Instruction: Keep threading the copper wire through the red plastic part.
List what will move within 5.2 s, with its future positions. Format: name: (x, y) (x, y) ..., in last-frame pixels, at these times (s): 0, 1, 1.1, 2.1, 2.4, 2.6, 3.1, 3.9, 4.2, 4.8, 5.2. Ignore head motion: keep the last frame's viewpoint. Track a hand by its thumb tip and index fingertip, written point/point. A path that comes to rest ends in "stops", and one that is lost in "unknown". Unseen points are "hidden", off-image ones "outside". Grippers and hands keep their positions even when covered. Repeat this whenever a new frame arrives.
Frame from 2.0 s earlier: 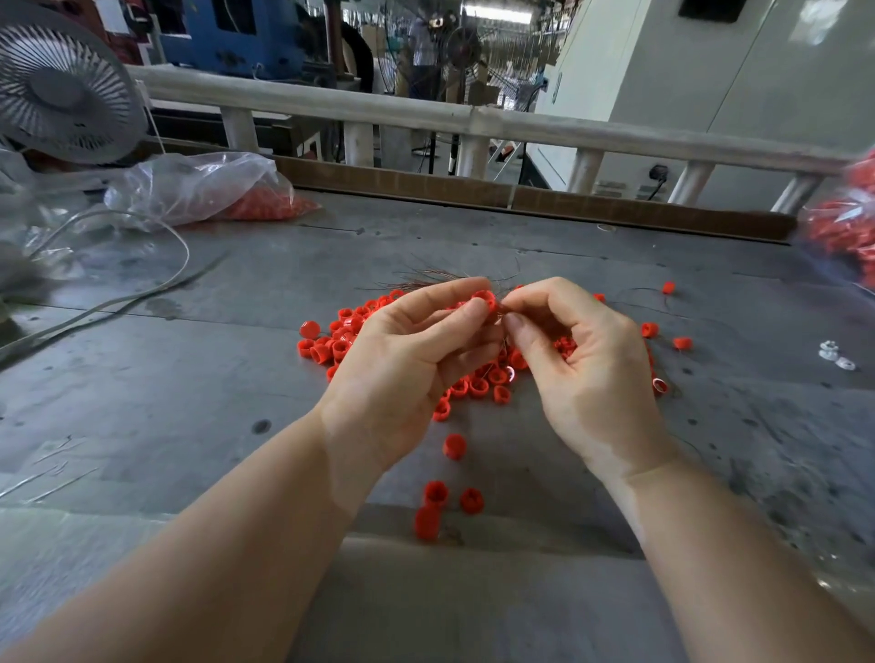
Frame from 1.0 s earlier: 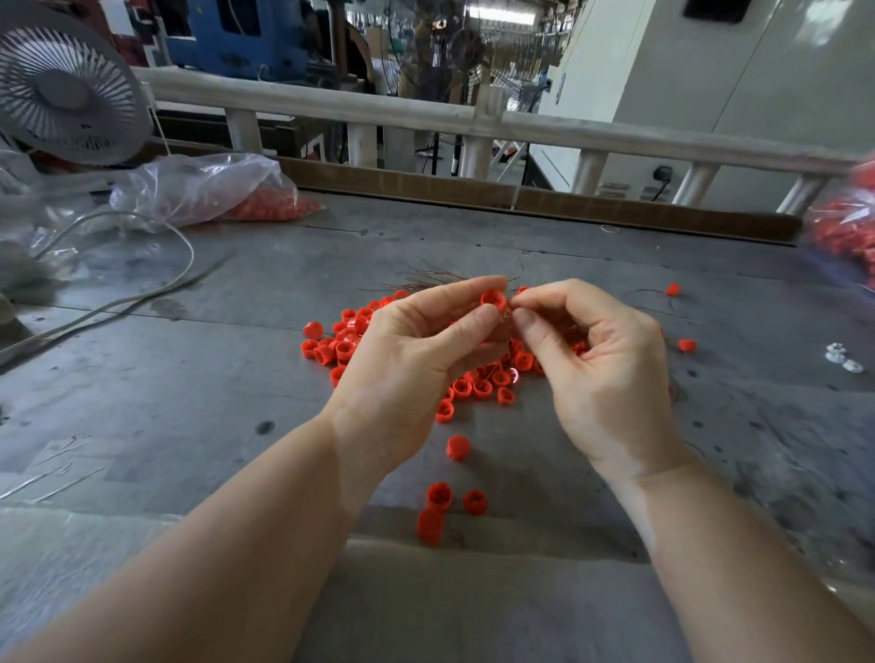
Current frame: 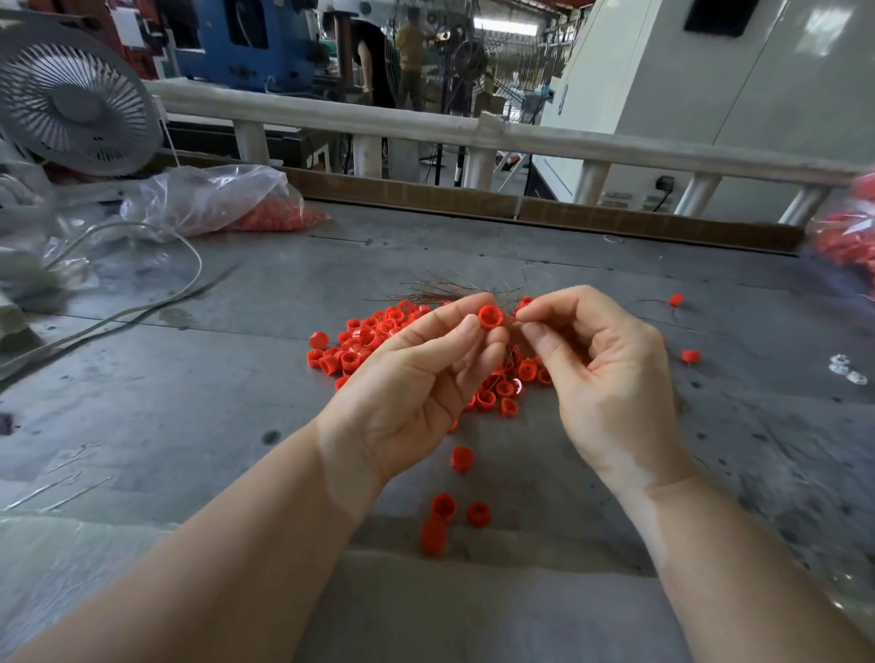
red plastic cap: (489, 317) (495, 320) (497, 319) (493, 317) (495, 319) (497, 317) (501, 321) stops
left hand: (481, 325)/(505, 299) (485, 336)/(511, 305) (487, 336)/(510, 305) (484, 330)/(503, 301) (486, 335)/(510, 301) (484, 330)/(511, 301) (490, 335)/(513, 303) (495, 335)/(524, 311) (496, 338)/(524, 316) (496, 344)/(525, 322) (495, 335)/(522, 317)
right hand: (520, 318)/(517, 315) (514, 328)/(507, 328) (515, 327)/(509, 327) (519, 322)/(510, 316) (519, 321)/(513, 317) (515, 324)/(509, 318) (516, 324)/(510, 321) (520, 336)/(528, 320) (518, 332)/(524, 324) (517, 339)/(512, 332) (522, 341)/(513, 335)

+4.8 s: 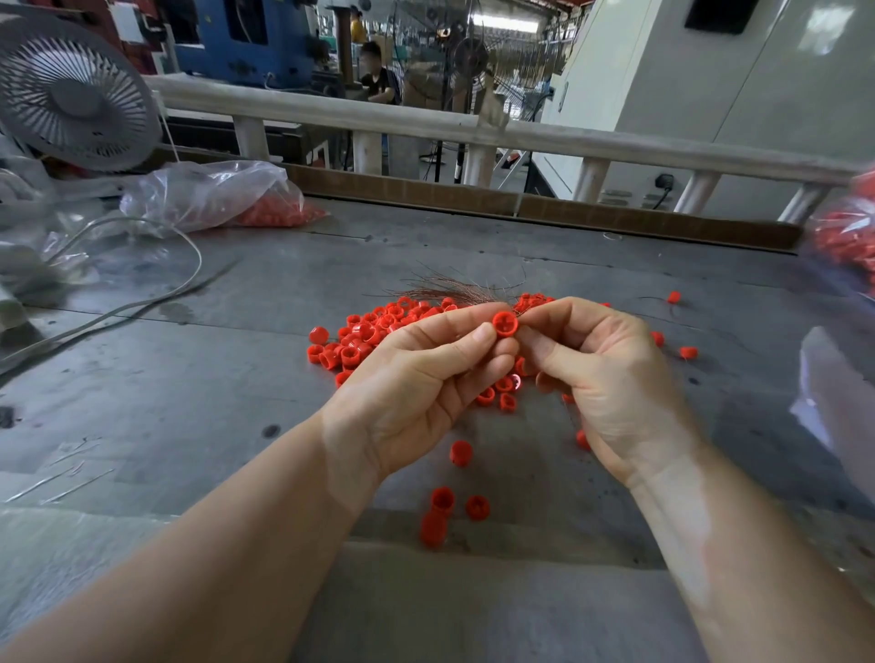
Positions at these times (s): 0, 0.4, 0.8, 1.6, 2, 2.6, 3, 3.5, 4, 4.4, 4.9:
left hand: (495, 338)/(523, 316) (494, 330)/(521, 311) (495, 326)/(525, 309) (493, 330)/(512, 312) (495, 347)/(521, 322) (499, 346)/(520, 327) (503, 341)/(524, 319) (499, 336)/(515, 318) (495, 331)/(518, 314) (487, 329)/(508, 306) (489, 327)/(510, 305)
right hand: (516, 334)/(511, 326) (521, 336)/(512, 329) (518, 336)/(507, 345) (495, 331)/(493, 304) (498, 332)/(492, 309) (502, 334)/(493, 309) (504, 330)/(498, 304) (500, 331)/(498, 299) (514, 321)/(512, 318) stops

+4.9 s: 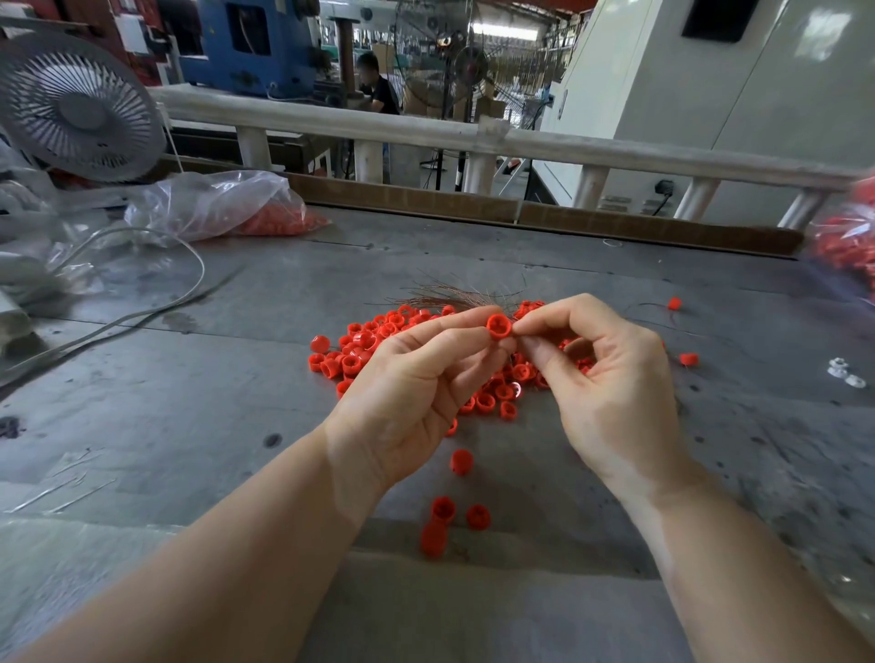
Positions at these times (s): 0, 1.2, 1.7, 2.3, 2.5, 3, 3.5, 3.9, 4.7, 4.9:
red plastic cap: (498, 325) (500, 332) (501, 329) (506, 330) (506, 332) (495, 339) (494, 343) (501, 341) (505, 345) (507, 349)
left hand: (489, 337)/(509, 315) (487, 345)/(510, 325) (491, 340)/(515, 324) (497, 338)/(518, 328) (496, 334)/(510, 325) (491, 343)/(502, 335) (490, 344)/(498, 337) (495, 348)/(509, 335) (497, 352)/(511, 340) (501, 353)/(510, 342)
right hand: (517, 335)/(508, 331) (513, 338)/(510, 337) (508, 334)/(520, 327) (511, 368)/(511, 338) (505, 367)/(504, 347) (558, 343)/(565, 338) (558, 383)/(561, 387) (567, 377)/(561, 379) (560, 377)/(564, 371) (568, 369)/(564, 370)

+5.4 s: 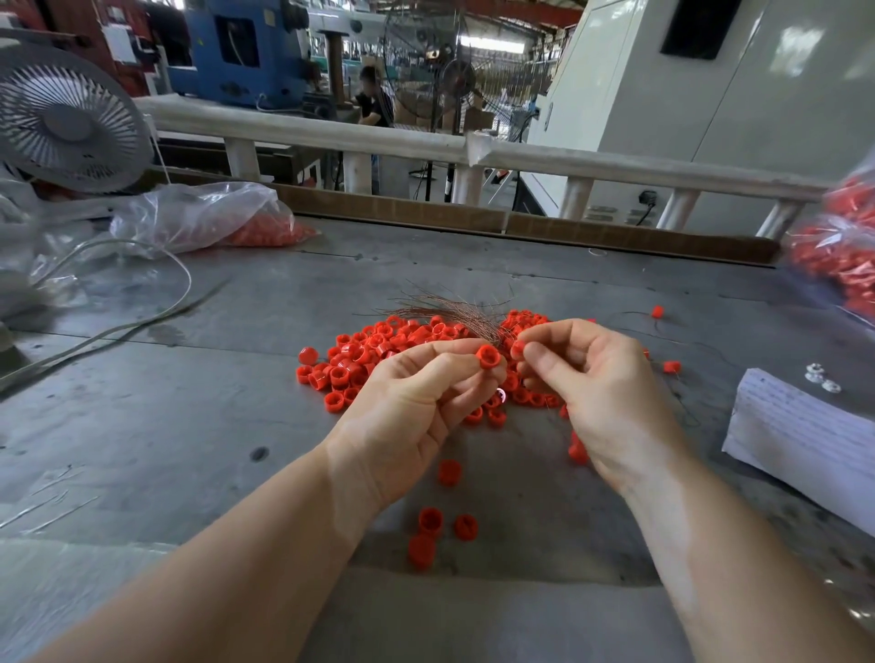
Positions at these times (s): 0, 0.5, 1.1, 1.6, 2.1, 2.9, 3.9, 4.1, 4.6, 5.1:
small red plastic insert: (520, 351) (515, 332) (519, 330) (524, 329) (513, 332) (518, 321) (507, 329) (498, 340) (493, 346) (493, 352)
right hand: (520, 347)/(516, 343) (528, 338)/(519, 336) (528, 337)/(520, 332) (533, 327)/(521, 333) (525, 350)/(513, 332) (530, 328)/(516, 325) (510, 328)/(509, 333) (506, 336)/(504, 344) (507, 340)/(504, 351) (506, 349)/(503, 359)

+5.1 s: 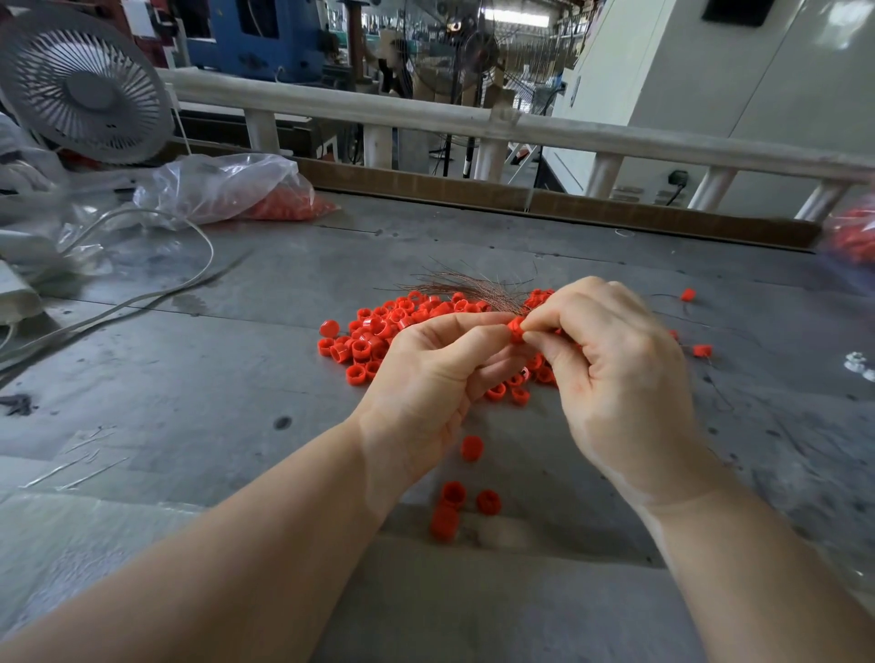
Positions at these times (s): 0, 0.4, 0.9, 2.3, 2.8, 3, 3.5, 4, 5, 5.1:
left hand: (512, 330)/(521, 322) (508, 333)/(516, 326) (506, 334)/(520, 328) (508, 342)/(522, 348) (509, 344)/(520, 349) (503, 340)/(512, 341) (505, 339)/(515, 335) (504, 337)/(517, 333) (519, 334)/(528, 304) (521, 332)/(531, 300)
right hand: (534, 324)/(530, 334) (533, 325)/(529, 338) (516, 348)/(530, 347) (518, 356)/(520, 350) (519, 360)/(527, 357) (514, 357)/(517, 350) (512, 350)/(505, 334) (514, 350)/(515, 344) (524, 321)/(519, 308) (525, 320)/(515, 307)

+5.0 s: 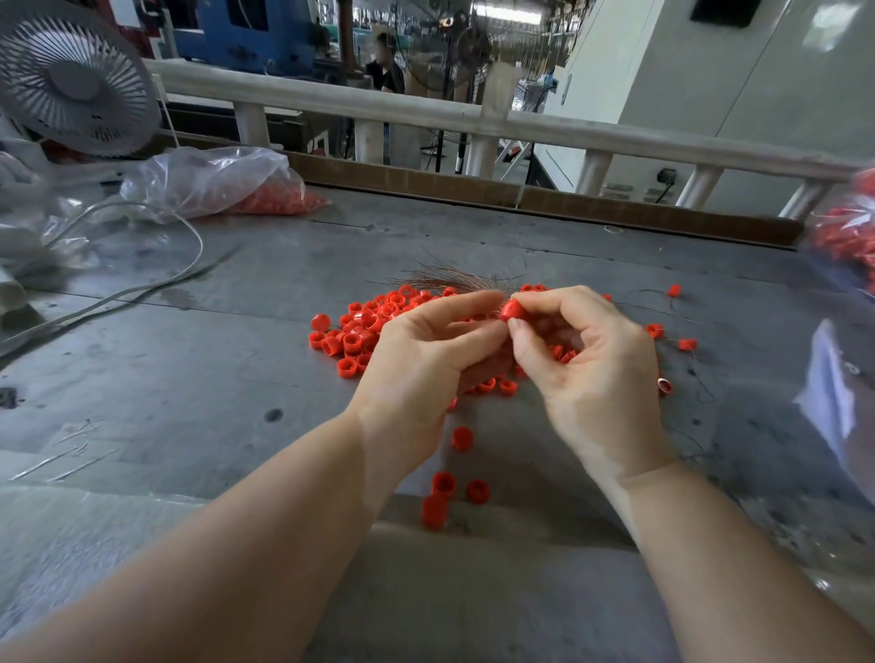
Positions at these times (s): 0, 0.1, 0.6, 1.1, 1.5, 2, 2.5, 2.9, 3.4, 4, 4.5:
red plastic cap: (513, 310) (513, 311) (514, 317) (498, 323) (492, 319) (491, 322) (492, 327) (504, 320) (500, 318) (493, 308) (492, 305)
thin copper wire: hidden hidden hidden hidden (514, 320) (507, 325) (506, 330) (506, 335) (505, 342) (508, 324) (508, 322)
left hand: (507, 328)/(516, 300) (510, 327)/(519, 295) (509, 329)/(517, 313) (516, 333)/(518, 315) (496, 326)/(509, 304) (499, 329)/(511, 311) (506, 338)/(516, 317) (506, 327)/(523, 315) (509, 310)/(507, 340) (496, 312)/(510, 299) (495, 310)/(508, 299)
right hand: (513, 316)/(507, 303) (513, 315)/(504, 302) (504, 324)/(508, 320) (510, 334)/(500, 317) (517, 322)/(515, 298) (516, 321)/(508, 318) (515, 324)/(500, 322) (517, 308)/(507, 305) (494, 324)/(498, 320) (512, 318)/(510, 307) (519, 317)/(515, 310)

